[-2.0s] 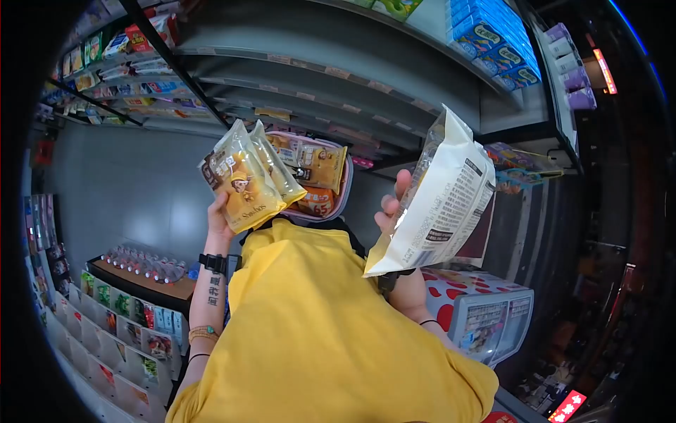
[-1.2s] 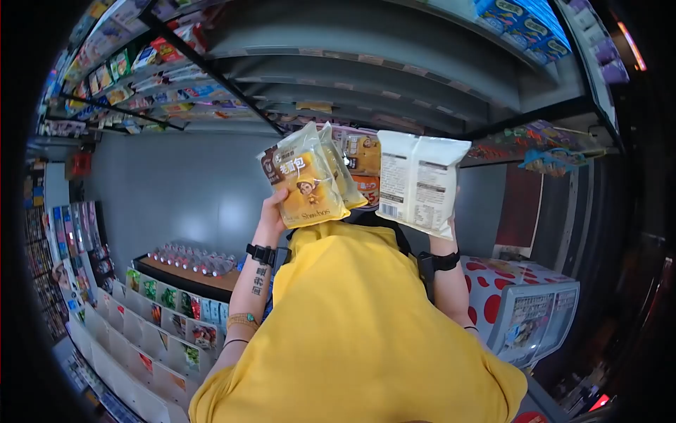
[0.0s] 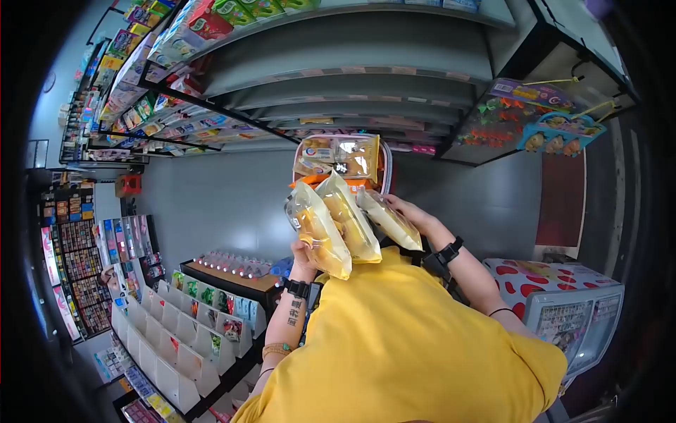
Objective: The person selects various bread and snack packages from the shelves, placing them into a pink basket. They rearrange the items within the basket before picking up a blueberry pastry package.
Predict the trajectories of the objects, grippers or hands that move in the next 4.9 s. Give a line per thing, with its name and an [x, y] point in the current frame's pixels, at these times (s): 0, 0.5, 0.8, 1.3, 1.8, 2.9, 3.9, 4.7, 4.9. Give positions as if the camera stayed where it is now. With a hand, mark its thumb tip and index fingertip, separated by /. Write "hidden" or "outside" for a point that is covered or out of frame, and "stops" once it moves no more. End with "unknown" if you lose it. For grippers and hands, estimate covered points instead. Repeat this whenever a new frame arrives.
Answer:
yellow Old Bread package: [391, 220] [383, 249] [391, 251] [408, 216] [410, 236] [409, 228] [416, 206] [411, 217] [411, 219]
yellow Old Bread package: [318, 231] [309, 231] [311, 228] [354, 237] [373, 240] [392, 245] [390, 246] [395, 245] [395, 244]
yellow Old Bread package: [350, 219] [338, 224] [342, 227] [379, 234] [390, 234] [404, 239] [403, 239] [409, 235] [409, 235]
left hand: [297, 239]/[322, 217] [291, 237]/[311, 223] [294, 227]/[316, 220] [339, 234]/[353, 231] [364, 236]/[371, 233] [386, 239]/[389, 240] [383, 241]/[388, 241] [386, 240]/[393, 240] [386, 238]/[392, 238]
right hand: [385, 203]/[374, 200] [385, 239]/[383, 225] [404, 255]/[402, 236] [417, 227]/[422, 217] [411, 242]/[421, 242] [407, 237]/[417, 234] [414, 215]/[424, 212] [409, 226]/[419, 221] [412, 229]/[420, 223]

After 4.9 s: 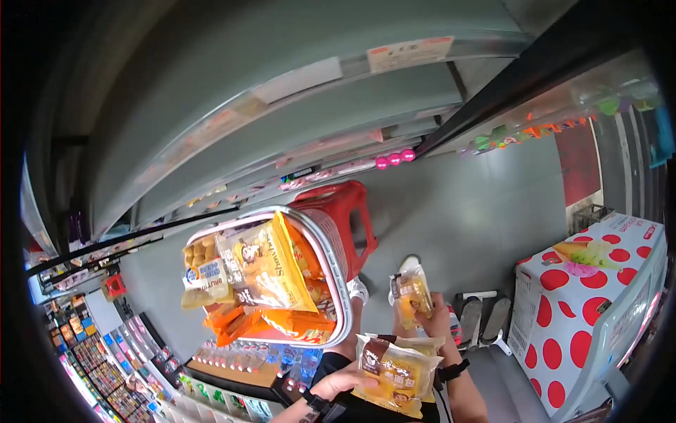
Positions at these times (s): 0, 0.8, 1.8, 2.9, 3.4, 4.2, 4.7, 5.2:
yellow Old Bread package: [412, 296] [393, 263] [371, 273] [368, 269] [369, 262] [405, 242] [391, 245] [390, 248]
yellow Old Bread package: [395, 376] [389, 372] [398, 369] [398, 366] [393, 364] [384, 359] [361, 364] [362, 365]
right hand: [417, 314]/[429, 298] [423, 309]/[439, 261] [403, 325]/[411, 273] [398, 319]/[407, 273] [399, 313]/[411, 264] [424, 294]/[427, 257] [407, 289]/[402, 261] [395, 282]/[375, 246]

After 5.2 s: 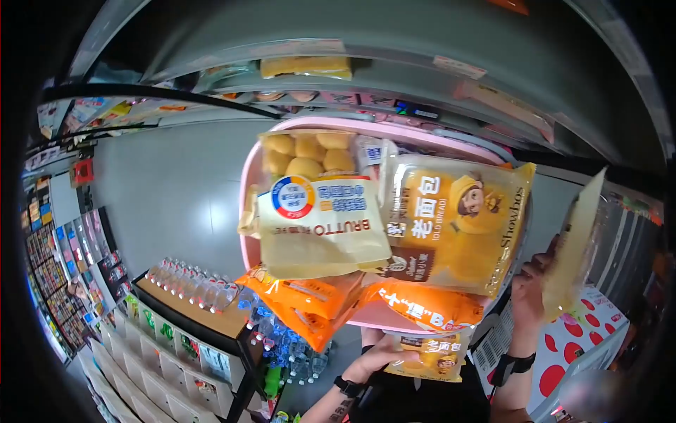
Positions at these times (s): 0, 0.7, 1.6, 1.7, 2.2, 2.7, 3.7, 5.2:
yellow Old Bread package: [576, 249] [544, 248] [528, 245] [528, 244] [527, 242] [531, 230] [529, 210] [526, 211]
yellow Old Bread package: [428, 355] [414, 354] [414, 366] [414, 367] [415, 368] [405, 372] [407, 392] [401, 397]
left hand: [412, 360]/[410, 329] [402, 360]/[399, 322] [401, 379]/[400, 337] [402, 380]/[401, 338] [402, 380]/[397, 335] [391, 388]/[387, 338] [392, 405]/[390, 354] [389, 412]/[388, 361]
right hand: [566, 279]/[555, 241] [556, 286]/[539, 261] [545, 282]/[528, 251] [544, 285]/[529, 250] [546, 279]/[529, 250] [545, 279]/[525, 249] [542, 269]/[522, 242] [542, 268]/[521, 241]

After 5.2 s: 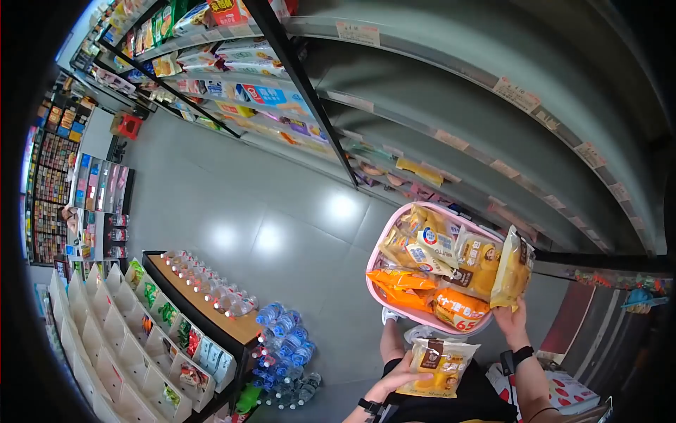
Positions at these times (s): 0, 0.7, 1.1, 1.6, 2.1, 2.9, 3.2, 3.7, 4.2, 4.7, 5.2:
yellow Old Bread package: [437, 369] [462, 377] [468, 361] [461, 364] [460, 363] stops
yellow Old Bread package: hidden [469, 352] [475, 339] [468, 343] [469, 345] [468, 347] [470, 346] [469, 345] stops
left hand: [433, 375]/[428, 348] [448, 384]/[447, 341] [457, 368]/[453, 321] [449, 370]/[450, 328] stops

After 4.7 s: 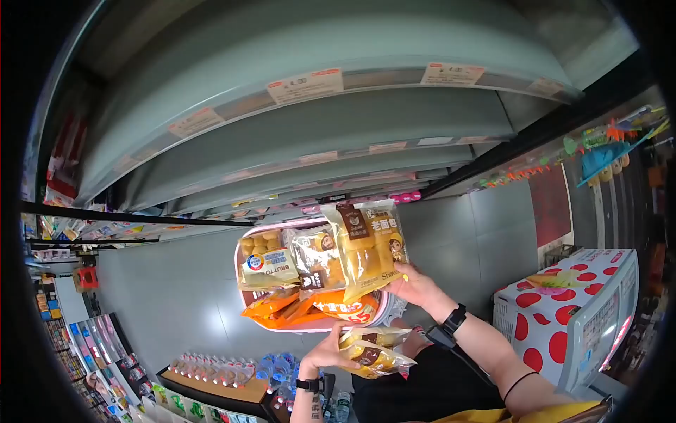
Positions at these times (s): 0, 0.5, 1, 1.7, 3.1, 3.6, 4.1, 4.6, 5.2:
yellow Old Bread package: [369, 246] [365, 248] [365, 249] [365, 252] [369, 246] [371, 246] [371, 245] [411, 198] [423, 153]
right hand: [395, 264]/[380, 254] [395, 265]/[381, 250] [396, 266]/[384, 250] [395, 270]/[385, 250] [398, 266]/[383, 254] [399, 266]/[384, 255] [398, 267]/[382, 258] [435, 229]/[434, 207] [441, 165]/[443, 159]

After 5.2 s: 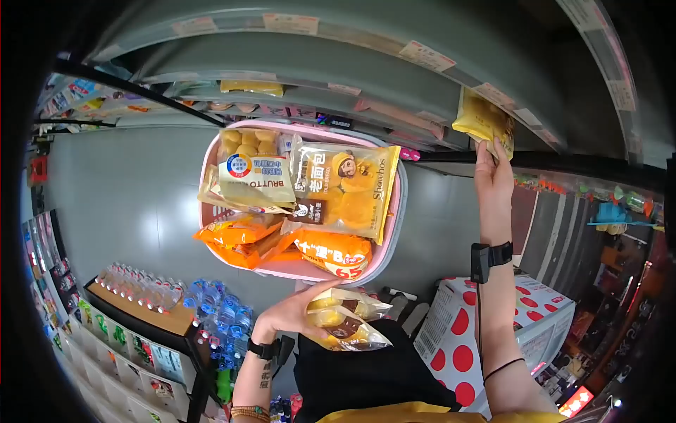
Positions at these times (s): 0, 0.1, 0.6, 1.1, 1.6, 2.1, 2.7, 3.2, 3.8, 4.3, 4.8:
yellow Old Bread package: [485, 119] [485, 118] [491, 97] [490, 92] [487, 100] [487, 100] [487, 100] [487, 100] [487, 100] [487, 100] hidden
yellow Old Bread package: [350, 332] [349, 339] [342, 361] [333, 366] [339, 356] [372, 315] [385, 319] [479, 139] [515, 99] [505, 98] [486, 77]
yellow Old Bread package: [352, 306] [351, 314] [347, 335] [334, 342] [343, 316] [351, 268] [338, 293] [362, 333] [368, 340] [366, 340] [359, 340]
left hand: [328, 339]/[338, 283] [326, 348]/[337, 293] [321, 369]/[336, 323] [313, 375]/[320, 330] [328, 377]/[324, 330] [349, 354]/[334, 296] [332, 350]/[320, 292] [352, 354]/[344, 314] [355, 360]/[354, 318] [353, 359]/[350, 317] [348, 359]/[346, 317]
right hand: [498, 141]/[495, 135] [497, 140]/[495, 137] [504, 113]/[509, 105] [500, 111]/[515, 112] [391, 355]/[389, 316] [394, 350]/[403, 295] [425, 337]/[429, 302] [507, 176]/[505, 164] [527, 116]/[523, 106] [513, 110]/[505, 104] [508, 85]/[506, 75]

